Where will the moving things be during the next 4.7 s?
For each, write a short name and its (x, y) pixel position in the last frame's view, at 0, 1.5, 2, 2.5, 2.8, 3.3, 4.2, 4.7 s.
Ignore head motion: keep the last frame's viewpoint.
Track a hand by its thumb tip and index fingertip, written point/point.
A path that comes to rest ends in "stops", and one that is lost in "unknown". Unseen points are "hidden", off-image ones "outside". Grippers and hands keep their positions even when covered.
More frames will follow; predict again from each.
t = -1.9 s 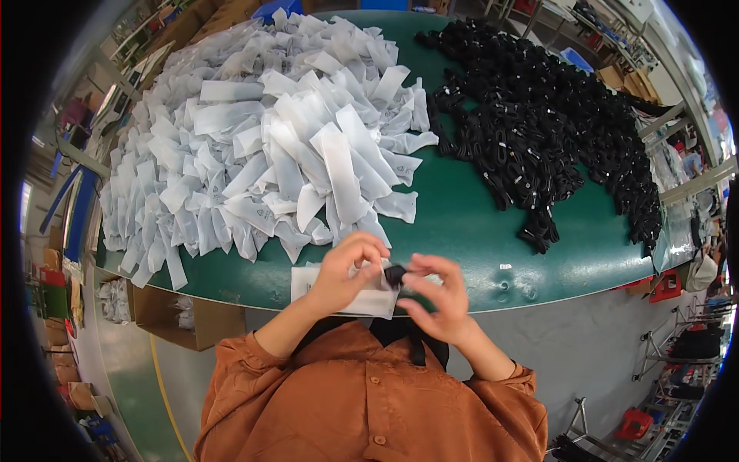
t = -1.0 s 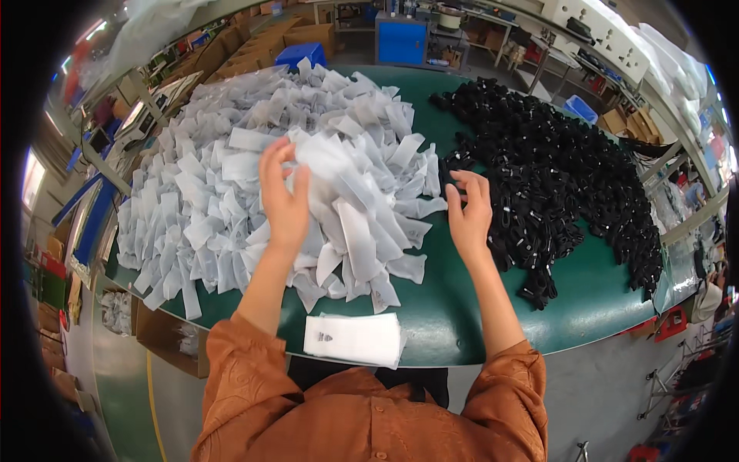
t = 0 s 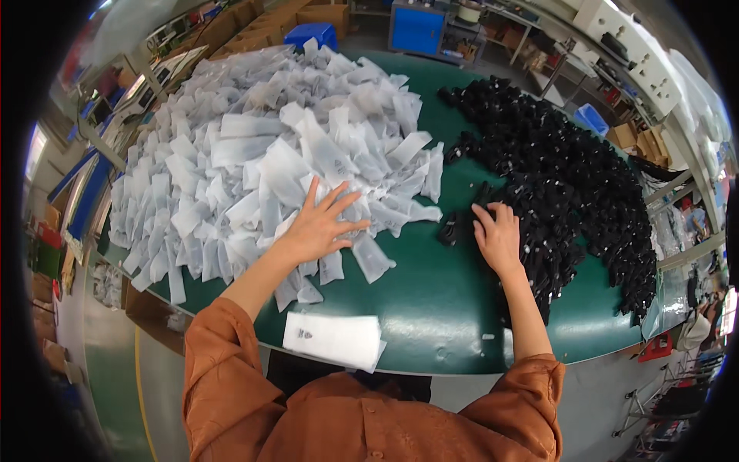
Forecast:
coiled black cable: (485, 208) (395, 353) (388, 344) (376, 310) hidden hidden hidden hidden
translucent plastic bag: (333, 340) (332, 342) (346, 346) (372, 336) (341, 248) (344, 279) stops
coiled black cable: hidden hidden hidden hidden (523, 307) (434, 322) (395, 352) (382, 342)
left hand: (349, 246)/(368, 225) (369, 346)/(368, 343) (371, 335)/(368, 331) (359, 301)/(357, 299) (304, 241)/(299, 222) (371, 348)/(369, 340) (370, 349)/(370, 348) (373, 332)/(368, 330)
right hand: (477, 224)/(476, 206) (386, 354)/(392, 342) (391, 351)/(389, 347) (397, 330)/(410, 322) (508, 302)/(521, 296) (433, 324)/(442, 311) (385, 356)/(394, 341) (379, 351)/(386, 346)

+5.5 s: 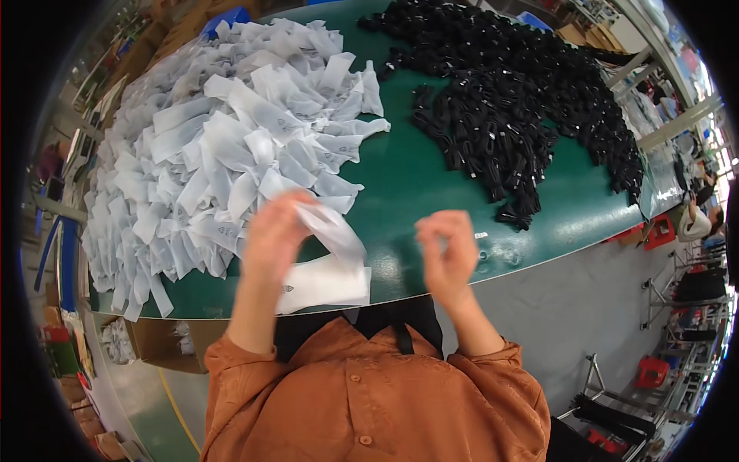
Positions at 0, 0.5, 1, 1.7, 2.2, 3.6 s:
translucent plastic bag: (331, 232) (299, 177) (299, 177) (299, 177) hidden hidden
coiled black cable: hidden (476, 229) (385, 273) (377, 284) hidden hidden
translucent plastic bag: (326, 284) (326, 284) (314, 282) (324, 285) (274, 166) (272, 173)
coiled black cable: hidden hidden hidden hidden (504, 190) (374, 282)
left hand: (288, 209)/(302, 200) (359, 289)/(355, 277) (353, 279)/(348, 276) (350, 282)/(348, 280) (266, 205)/(258, 189) (350, 277)/(345, 275)
right hand: (427, 228)/(426, 224) (477, 236)/(484, 222) (390, 281)/(391, 262) (373, 293)/(371, 275) (494, 193)/(508, 180) (366, 294)/(372, 268)

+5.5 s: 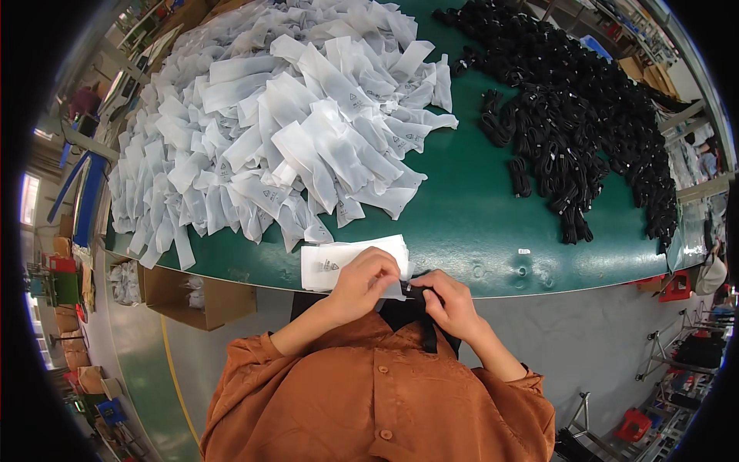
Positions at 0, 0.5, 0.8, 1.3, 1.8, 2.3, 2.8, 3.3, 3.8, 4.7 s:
coiled black cable: (420, 289) (404, 269) hidden hidden hidden hidden hidden hidden hidden hidden
translucent plastic bag: (360, 270) (376, 267) (326, 132) (324, 140) (324, 140) hidden hidden hidden hidden hidden
coiled black cable: (520, 177) (520, 177) (523, 177) (441, 251) (424, 280) (424, 286) (381, 147) (367, 147) hidden hidden
translucent plastic bag: hidden hidden (355, 264) (355, 264) (360, 271) (373, 275) (362, 185) (356, 164) (395, 185) (359, 123)
coiled black cable: hidden hidden hidden hidden hidden hidden hidden (550, 167) (444, 175) (448, 245)
left hand: (391, 275)/(389, 273) (392, 256)/(388, 257) (302, 133)/(299, 114) (392, 274)/(389, 271) (390, 278)/(388, 272) (393, 279)/(392, 275) (347, 164)/(345, 166) (347, 138)/(351, 141) (398, 143)/(413, 148) (396, 281)/(393, 268)
right hand: (427, 296)/(419, 283) (417, 284)/(416, 267) (521, 180)/(532, 171) (443, 262)/(453, 244) (426, 290)/(428, 272) (413, 291)/(420, 277) (542, 160)/(552, 155) (541, 167)/(550, 154) (423, 184)/(429, 161) (438, 251)/(452, 229)

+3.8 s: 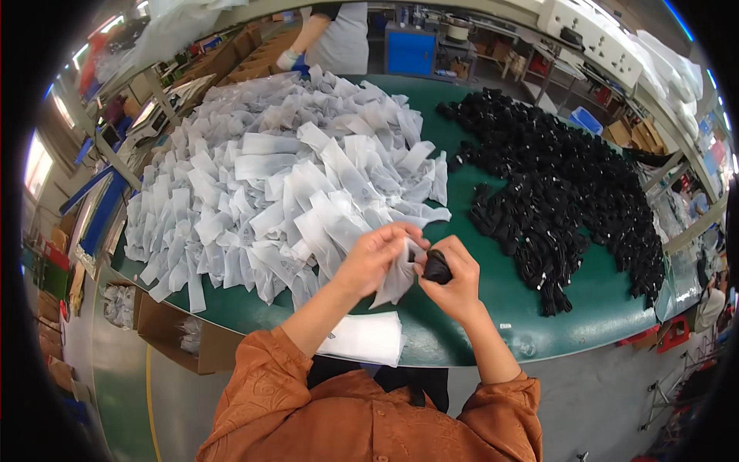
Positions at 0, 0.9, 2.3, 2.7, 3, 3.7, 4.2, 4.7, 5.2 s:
translucent plastic bag: (396, 273) (370, 218) (370, 218) (370, 218) (370, 218) (370, 218) (370, 218) (370, 218) hidden
coiled black cable: (436, 267) (438, 324) (416, 353) (414, 340) hidden hidden hidden hidden hidden
translucent plastic bag: (360, 337) (360, 337) (360, 343) (379, 338) (404, 323) hidden hidden hidden hidden
coiled black cable: hidden hidden hidden hidden hidden (517, 295) (412, 355) (414, 355) hidden
translucent plastic bag: hidden hidden hidden hidden (355, 339) (355, 339) (356, 339) (366, 337) (361, 222)
left hand: (401, 240)/(413, 243) (391, 353)/(389, 342) (389, 348)/(389, 344) (399, 336)/(397, 336) (403, 311)/(402, 313) (392, 354)/(391, 346) (385, 344)/(384, 341) (395, 350)/(394, 348) (325, 206)/(328, 189)
right hand: (419, 273)/(425, 255) (429, 329)/(443, 311) (414, 363)/(422, 347) (417, 356)/(423, 342) (415, 339)/(416, 332) (510, 304)/(523, 294) (421, 364)/(417, 349) (410, 359)/(411, 343) (514, 270)/(513, 254)

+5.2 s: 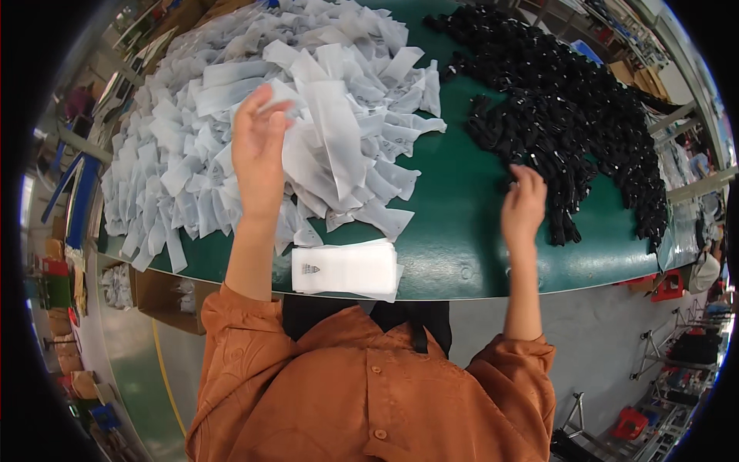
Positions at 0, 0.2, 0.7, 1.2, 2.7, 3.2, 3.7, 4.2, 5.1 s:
coiled black cable: (512, 182) (506, 183) (422, 267) (406, 288) hidden hidden hidden hidden hidden
coiled black cable: hidden hidden hidden hidden (523, 223) (463, 239) (410, 277) (408, 289) hidden
translucent plastic bag: hidden hidden hidden hidden (343, 270) (343, 270) (342, 271) (347, 275) (318, 133)
coiled black cable: hidden hidden hidden hidden (536, 213) (505, 206) (505, 206) (505, 206) (494, 218)
left hand: (286, 117)/(289, 99) (349, 238)/(349, 224) (376, 275)/(373, 272) (379, 280)/(379, 278) (370, 268)/(372, 257) (378, 280)/(377, 274) (375, 272)/(372, 268) (383, 283)/(383, 278) (366, 264)/(369, 251)
right hand: (518, 185)/(516, 167) (516, 188)/(519, 172) (424, 275)/(434, 261) (407, 297)/(412, 281) (522, 228)/(532, 213) (463, 253)/(465, 232) (416, 288)/(418, 261) (405, 300)/(412, 285) (492, 224)/(503, 208)

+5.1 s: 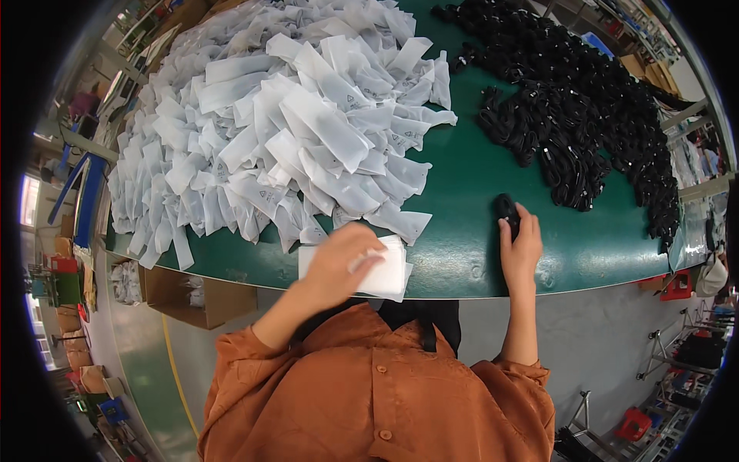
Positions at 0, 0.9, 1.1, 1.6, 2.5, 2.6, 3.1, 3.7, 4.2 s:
coiled black cable: (507, 216) (422, 290) (427, 281) (425, 259) hidden hidden hidden hidden hidden
translucent plastic bag: (353, 267) (364, 253) (370, 249) (392, 244) (329, 132) (329, 132) (329, 132) (329, 132) hidden
coiled black cable: hidden hidden hidden hidden (489, 179) (473, 201) (417, 282) (417, 266) hidden
translucent plastic bag: hidden hidden hidden hidden (351, 266) (351, 266) (355, 270) (369, 266) (362, 111)
left hand: (376, 261)/(379, 248) (394, 281)/(394, 278) (394, 269)/(393, 268) (410, 248)/(402, 246) (393, 281)/(390, 271) (393, 277)/(389, 270) (385, 267)/(381, 264) (398, 261)/(393, 259) (340, 58)/(343, 63)
right hand: (505, 222)/(516, 206) (419, 294)/(419, 282) (425, 287)/(427, 270) (426, 272)/(421, 265) (479, 177)/(491, 167) (477, 205)/(489, 197) (416, 285)/(432, 279) (416, 289)/(426, 270) (491, 115)/(486, 91)

